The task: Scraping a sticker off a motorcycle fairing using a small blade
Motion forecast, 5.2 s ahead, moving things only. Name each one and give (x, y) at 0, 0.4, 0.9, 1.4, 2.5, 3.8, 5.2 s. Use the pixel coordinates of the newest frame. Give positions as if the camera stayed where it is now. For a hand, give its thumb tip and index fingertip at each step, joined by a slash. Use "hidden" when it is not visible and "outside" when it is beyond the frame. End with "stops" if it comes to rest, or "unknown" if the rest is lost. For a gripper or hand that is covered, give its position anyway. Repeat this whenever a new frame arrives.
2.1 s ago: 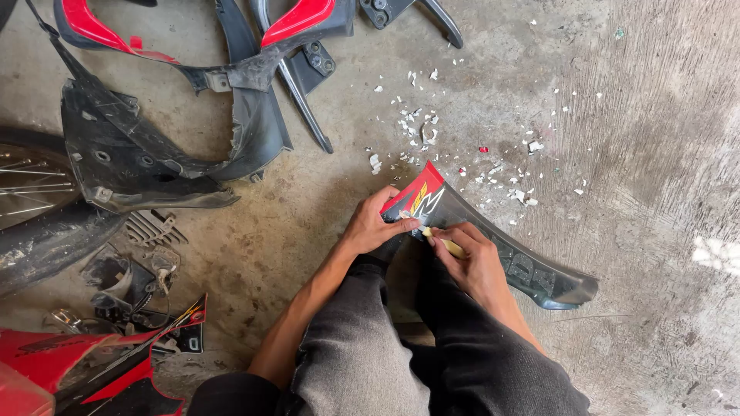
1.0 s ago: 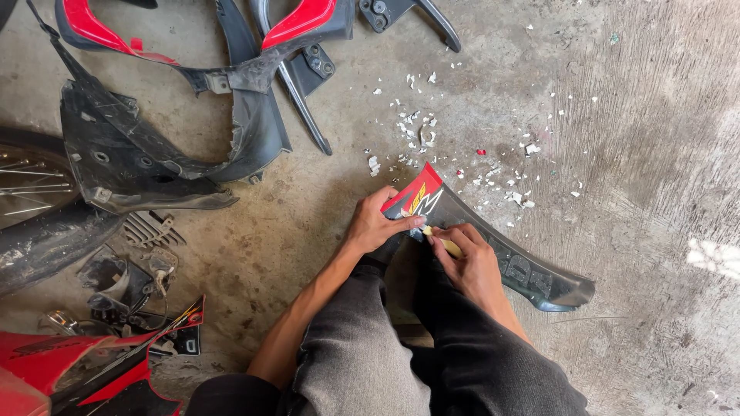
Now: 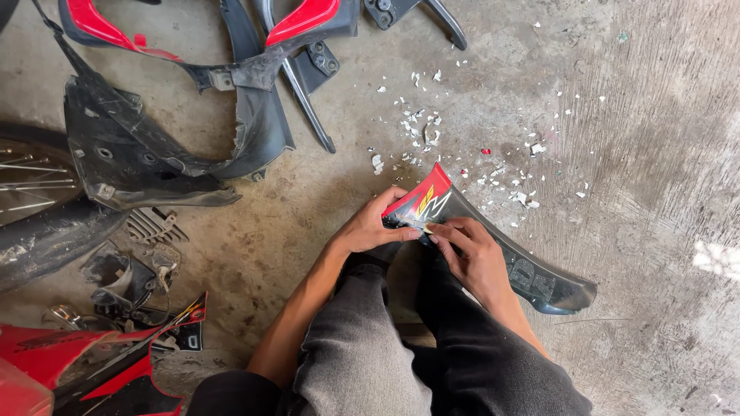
small yellow utility knife: (435, 231) (433, 231) (432, 231) (433, 234) (436, 234) (417, 205) (408, 198)
left hand: (418, 238)/(414, 203) (417, 235)/(412, 205) (417, 231)/(409, 208) (418, 227)/(410, 209) (421, 222)/(409, 210) (425, 239)/(415, 203) (414, 215)/(413, 200)
right hand: (434, 238)/(429, 232) (438, 234)/(430, 232) (436, 237)/(429, 236) (434, 239)/(426, 236) (434, 238)/(431, 235) (408, 220)/(416, 215) (418, 213)/(422, 204)

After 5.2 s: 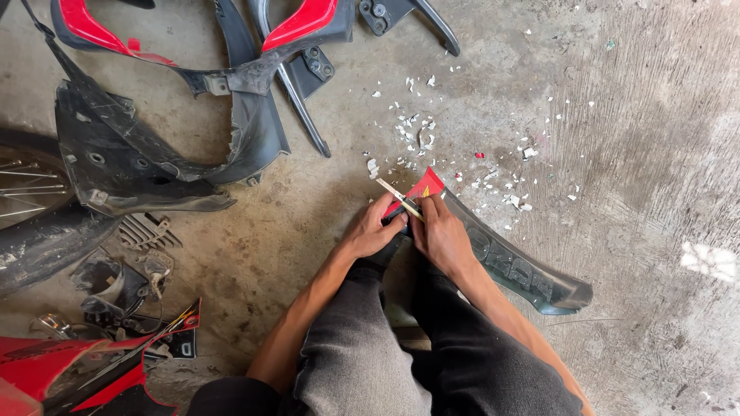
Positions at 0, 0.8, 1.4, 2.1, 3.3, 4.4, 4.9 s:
long dark grey fairing panel with red sticker: (488, 248) (485, 249) (490, 250) (490, 249) (501, 253) (510, 258) (499, 252)
small yellow utility knife: (404, 201) (490, 177) (406, 209) (482, 201) (473, 200) stops
left hand: (410, 219)/(409, 203) (407, 219)/(408, 209) (407, 233)/(409, 206) (410, 224)/(414, 204) (405, 203)/(402, 203) (405, 206)/(402, 204) (420, 235)/(407, 197)
right hand: (414, 216)/(418, 207) (468, 179)/(461, 196) (416, 230)/(420, 219) (471, 198)/(473, 197) (457, 204)/(463, 207) (454, 204)/(462, 210) (459, 207)/(465, 212)

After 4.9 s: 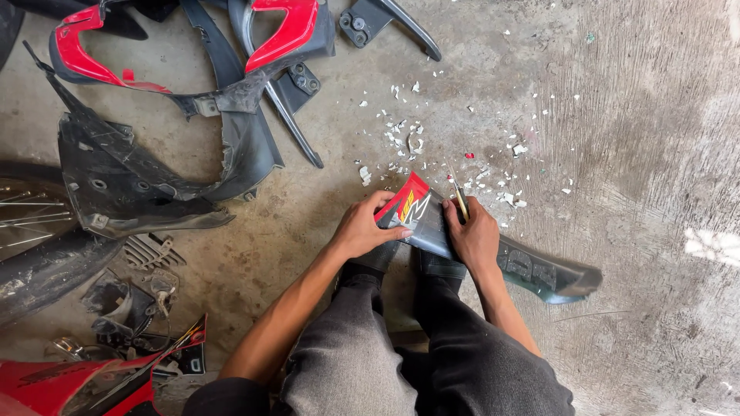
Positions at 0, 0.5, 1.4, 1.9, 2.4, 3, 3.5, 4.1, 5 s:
small yellow utility knife: (460, 200) (462, 195) (435, 229) (432, 235) (432, 236) (435, 242) (435, 238) (428, 234) (437, 227)
left hand: (407, 233)/(394, 198) (389, 193)/(390, 204) (415, 239)/(402, 196) (411, 239)/(403, 189) (412, 236)/(404, 192) (413, 233)/(402, 190) (414, 232)/(400, 190) (412, 235)/(402, 186) (414, 225)/(399, 187)
right hand: (444, 205)/(451, 209) (458, 207)/(455, 206) (444, 236)/(439, 235) (438, 244)/(435, 244) (435, 244)/(432, 242) (431, 245)/(427, 242) (429, 240)/(427, 237) (430, 238)/(427, 237) (431, 233)/(426, 230)

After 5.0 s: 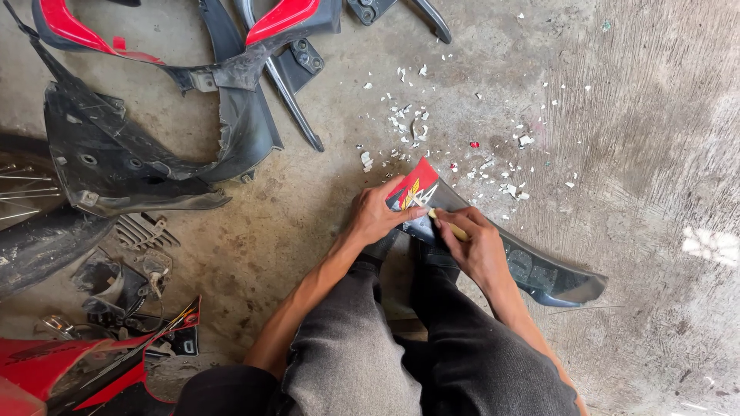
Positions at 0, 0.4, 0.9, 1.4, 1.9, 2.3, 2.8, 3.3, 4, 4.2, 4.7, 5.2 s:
small yellow utility knife: (445, 223) (439, 229) (440, 230) (442, 233) (440, 235) (439, 235) (439, 235) (439, 228) (512, 153) (469, 171) (437, 230) (437, 230)
left hand: (422, 220)/(407, 180) (424, 234)/(412, 178) (424, 231)/(411, 180) (424, 229)/(412, 181) (425, 229)/(411, 182) (424, 230)/(411, 182) (427, 229)/(410, 181) (425, 225)/(408, 180) (400, 184)/(417, 182) (426, 235)/(416, 182) (422, 234)/(415, 182) (424, 229)/(417, 182)
right hand: (439, 229)/(434, 226) (438, 233)/(433, 228) (435, 234)/(433, 231) (433, 235)/(431, 230) (433, 235)/(431, 232) (430, 234)/(430, 231) (432, 234)/(431, 230) (434, 229)/(435, 225) (496, 155)/(497, 152) (469, 176)/(460, 171) (436, 237)/(435, 234) (434, 235)/(434, 235)

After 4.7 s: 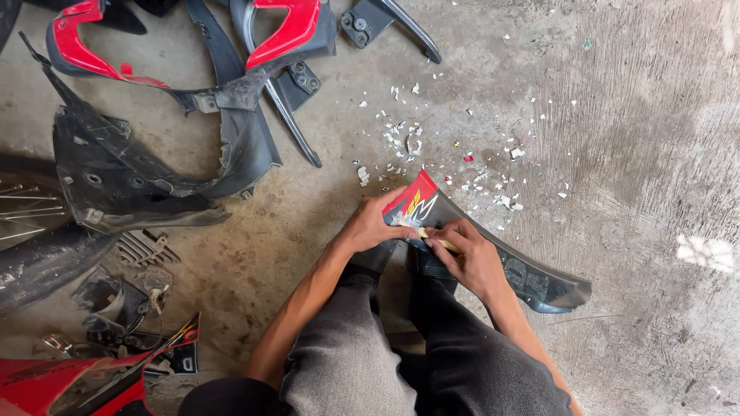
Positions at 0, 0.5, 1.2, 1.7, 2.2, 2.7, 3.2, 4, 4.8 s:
small yellow utility knife: (432, 237) (433, 237) (435, 239) (435, 240) (435, 240) (442, 223) (444, 208) (423, 218) (421, 225)
left hand: (418, 241)/(410, 191) (419, 236)/(411, 191) (421, 233)/(411, 190) (423, 230)/(410, 188) (424, 227)/(411, 189) (419, 229)/(406, 189) (418, 237)/(387, 181) (410, 217)/(387, 192) (411, 223)/(387, 190)
right hand: (431, 244)/(431, 240) (430, 242)/(430, 242) (427, 239)/(427, 238) (424, 237)/(426, 237) (424, 236)/(427, 237) (437, 224)/(440, 218) (440, 213)/(445, 208) (422, 224)/(419, 219) (417, 230)/(411, 225)

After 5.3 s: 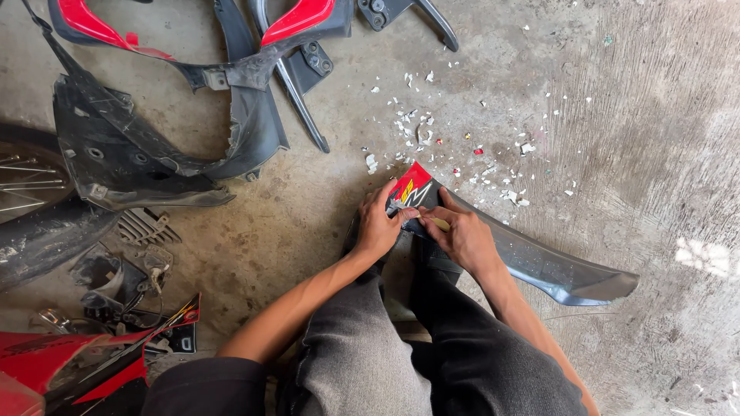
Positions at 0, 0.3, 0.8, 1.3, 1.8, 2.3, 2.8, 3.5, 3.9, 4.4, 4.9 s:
long dark grey fairing panel with red sticker: (506, 246) (506, 247) (506, 245) (507, 245) (512, 259) (509, 250) (494, 263) (485, 286) (477, 283) stops
small yellow utility knife: (430, 218) (428, 222) (426, 224) (425, 219) (458, 200) (460, 194) (456, 195) (453, 208) (436, 221) stops
left hand: (420, 213)/(397, 181) (420, 214)/(395, 182) (419, 214)/(395, 182) (421, 211)/(394, 183) (394, 193)/(397, 189) (439, 240)/(417, 175) (427, 237)/(418, 175) (395, 190)/(402, 183) (427, 239)/(405, 171) (426, 224)/(403, 172) (426, 221)/(404, 172)
right hand: (427, 225)/(423, 221) (425, 225)/(421, 223) (422, 227)/(420, 223) (426, 225)/(423, 220) (453, 205)/(455, 193) (456, 201)/(458, 191) (456, 200)/(454, 196) (453, 218)/(456, 208) (443, 230)/(437, 221) (441, 226)/(435, 222) (442, 222)/(437, 221)

